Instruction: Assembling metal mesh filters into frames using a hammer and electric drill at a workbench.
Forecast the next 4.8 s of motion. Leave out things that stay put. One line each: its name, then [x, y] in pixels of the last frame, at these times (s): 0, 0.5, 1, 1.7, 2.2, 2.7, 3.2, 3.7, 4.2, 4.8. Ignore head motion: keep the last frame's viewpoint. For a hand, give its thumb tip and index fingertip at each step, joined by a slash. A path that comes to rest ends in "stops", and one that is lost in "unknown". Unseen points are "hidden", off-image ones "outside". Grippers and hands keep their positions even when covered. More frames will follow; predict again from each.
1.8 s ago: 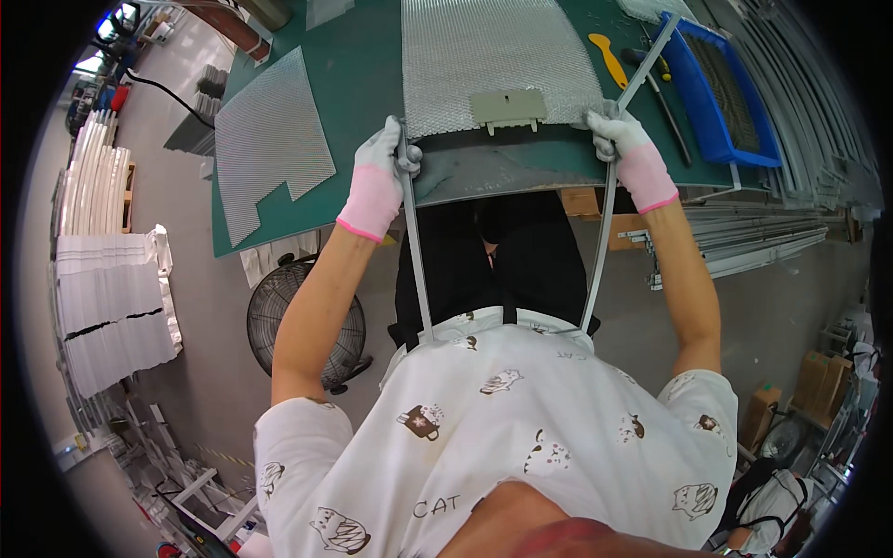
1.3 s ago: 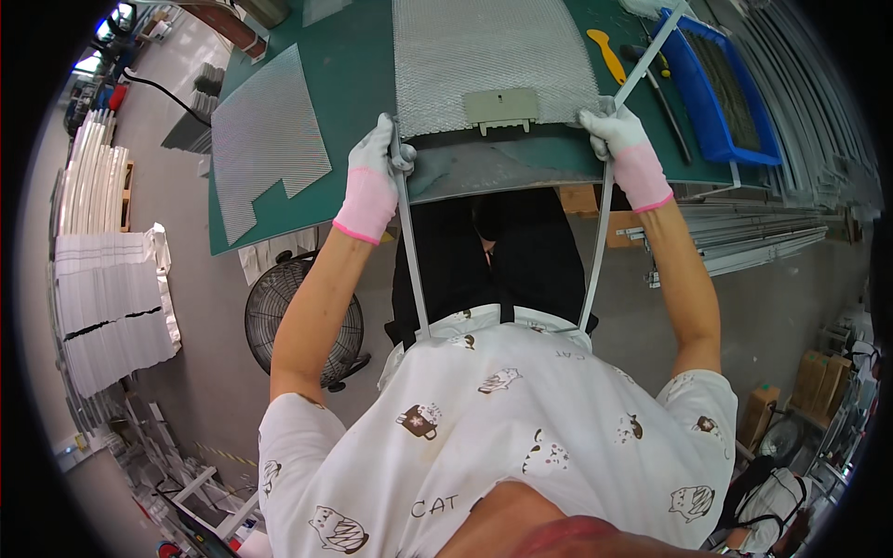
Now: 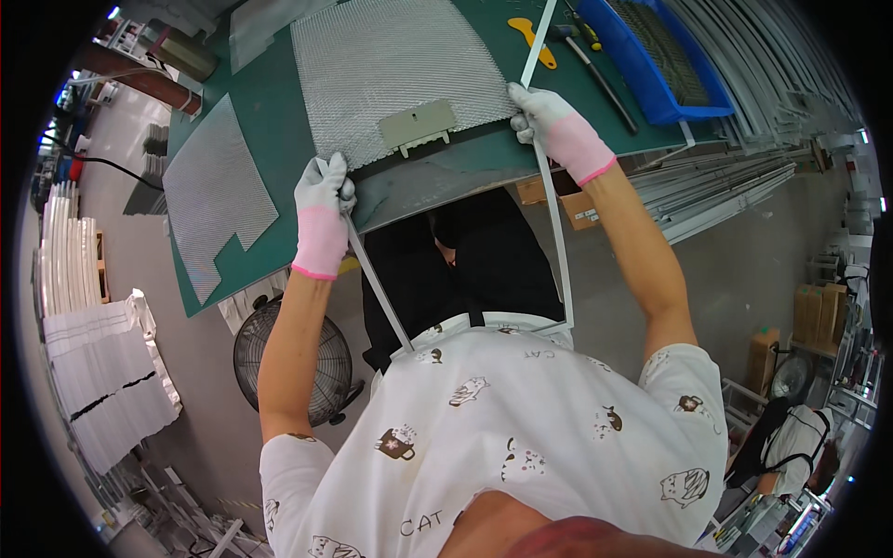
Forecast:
mesh filter panel with beige latch: [398, 77] [401, 83] [394, 92] [352, 41] hidden outside hidden outside outside [383, 45]
aluminum filter frame: [557, 223] [549, 218] [550, 224] [581, 181] [568, 8] outside [520, 35] [533, 13] [545, 12] [538, 57]
left hand: [340, 152]/[335, 169] [344, 153]/[339, 166] [337, 155]/[344, 157] [247, 183]/[245, 192] outside/[216, 1] outside/[199, 29] [178, 3]/[186, 2] [242, 44]/[244, 46] [204, 4]/[203, 1] [256, 76]/[244, 72]
right hand: [508, 86]/[511, 103] [503, 90]/[494, 102] [505, 111]/[490, 105] [516, 50]/[499, 30] outside outside outside outside outside [549, 34]/[552, 18]

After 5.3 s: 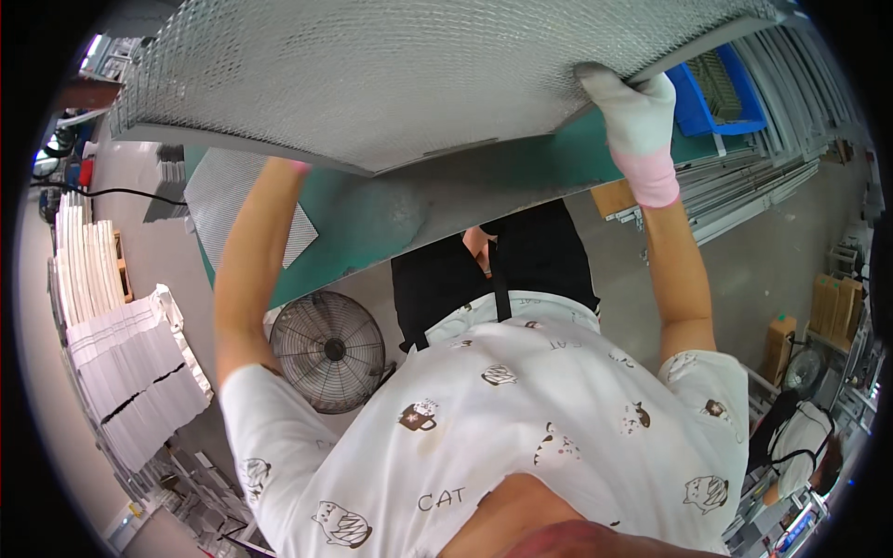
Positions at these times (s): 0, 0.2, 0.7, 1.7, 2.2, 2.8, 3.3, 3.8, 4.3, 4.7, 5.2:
mesh filter panel with beige latch: [419, 70] [481, 68] [432, 73] [501, 296] [470, 74] [459, 57] [452, 54] [448, 34] [407, 41] [391, 47] [399, 36]
aluminum filter frame: [635, 78] [676, 100] [618, 69] [656, 256] [661, 108] [669, 100] [642, 85] [639, 55] [637, 76] [639, 82] [629, 67]
left hand: [326, 71]/[310, 49] [244, 192]/[226, 164] [304, 82]/[276, 67] [397, 172]/[394, 169] [320, 125]/[313, 96] [218, 124]/[198, 94] [211, 62]/[224, 41] [223, 16]/[243, 7] [168, 34]/[119, 53] [191, 37]/[135, 48] [182, 34]/[184, 14]
right hand: [579, 72]/[581, 53] [586, 87]/[594, 64] [585, 51]/[587, 35] [581, 228]/[565, 221] [705, 47]/[705, 38] [695, 45]/[700, 34] outside unknown

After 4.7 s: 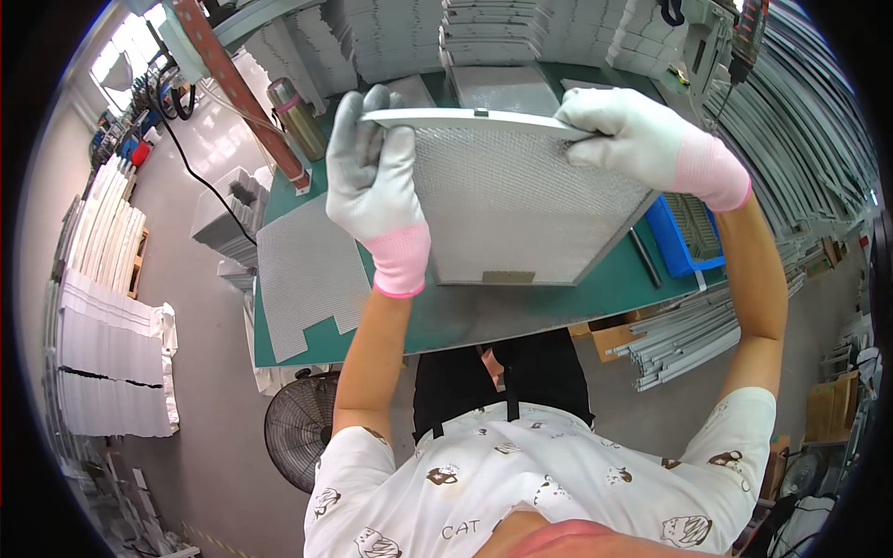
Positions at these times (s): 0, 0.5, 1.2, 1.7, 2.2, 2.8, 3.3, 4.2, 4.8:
mesh filter panel with beige latch: [509, 195] [508, 189] [514, 195] [516, 191] [518, 195] [516, 198] [522, 194] [482, 306] [488, 353]
aluminum filter frame: [624, 227] [621, 220] [631, 208] [622, 211] [620, 214] [618, 217] [626, 218] [571, 308] [573, 333]
yellow plastic scraper: hidden hidden hidden hidden hidden hidden hidden [585, 196] [525, 258]
left hand: [402, 128]/[351, 100] [385, 118]/[380, 101] [367, 114]/[379, 105] [376, 110]/[384, 90] [377, 107]/[383, 88] [389, 112]/[389, 91] [393, 122]/[389, 97] [414, 196]/[414, 189] [424, 252]/[421, 248]
right hand: [575, 152]/[568, 133] [565, 124]/[553, 100] [509, 116]/[472, 100] [520, 120]/[475, 94] [516, 120]/[475, 91] [495, 133]/[456, 111] [497, 120]/[460, 95] [578, 205]/[601, 209] [518, 273]/[526, 258]

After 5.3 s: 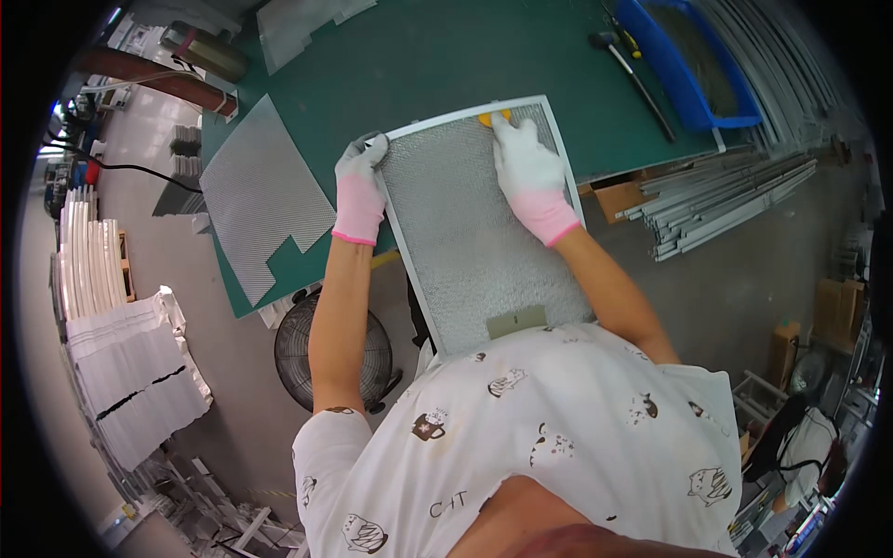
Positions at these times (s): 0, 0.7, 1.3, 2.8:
mesh filter panel with beige latch: [474, 230] [475, 236] [487, 208] [445, 21]
aluminum filter frame: [575, 202] [578, 207] [575, 203] outside
yellow plastic scraper: [495, 120] [480, 127] [399, 183] [658, 68]
left hand: [378, 136]/[377, 131] [375, 139]/[372, 133] [371, 141]/[369, 136] outside
right hand: [498, 142]/[500, 118] [490, 163]/[486, 132] [419, 201]/[410, 170] [525, 8]/outside

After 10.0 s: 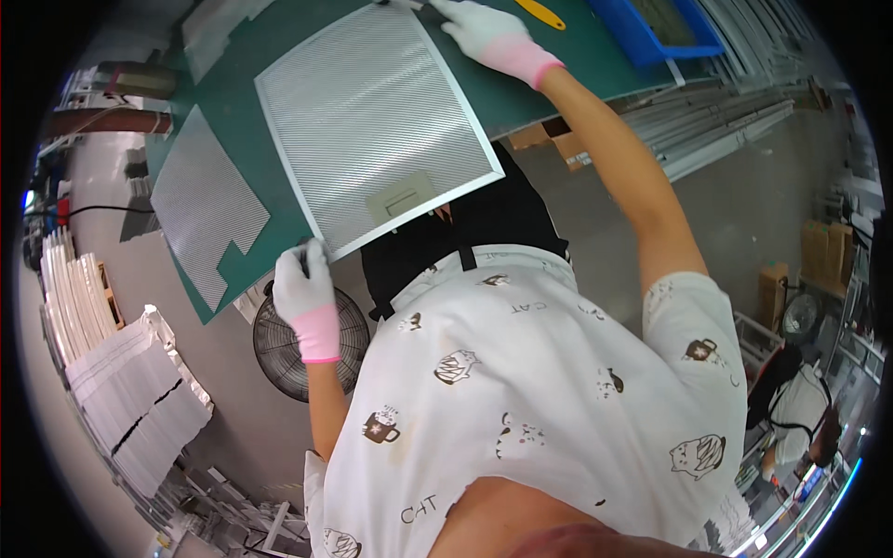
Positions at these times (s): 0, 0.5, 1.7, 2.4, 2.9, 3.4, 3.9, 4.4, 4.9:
mesh filter panel with beige latch: [374, 126] [348, 68] hidden hidden hidden hidden hidden hidden hidden
aluminum filter frame: [459, 92] [421, 2] hidden hidden hidden hidden hidden hidden hidden
black-handled hammer: [440, 20] [492, 5] stops
notched metal mesh sheet: [204, 202] [204, 202] [216, 173] [348, 93] [347, 89] [251, 137] [188, 214] [204, 207] [200, 225]
left hand: [318, 243]/[309, 250] [334, 237]/[344, 229] [238, 249]/[206, 246] [314, 147]/[290, 141] [271, 101]/[265, 102] [181, 168]/[160, 168] [115, 257]/[113, 248] [176, 269]/[186, 266] [183, 287]/[181, 290]
right hand: [447, 28]/[440, 1] [519, 113]/[478, 112] unknown

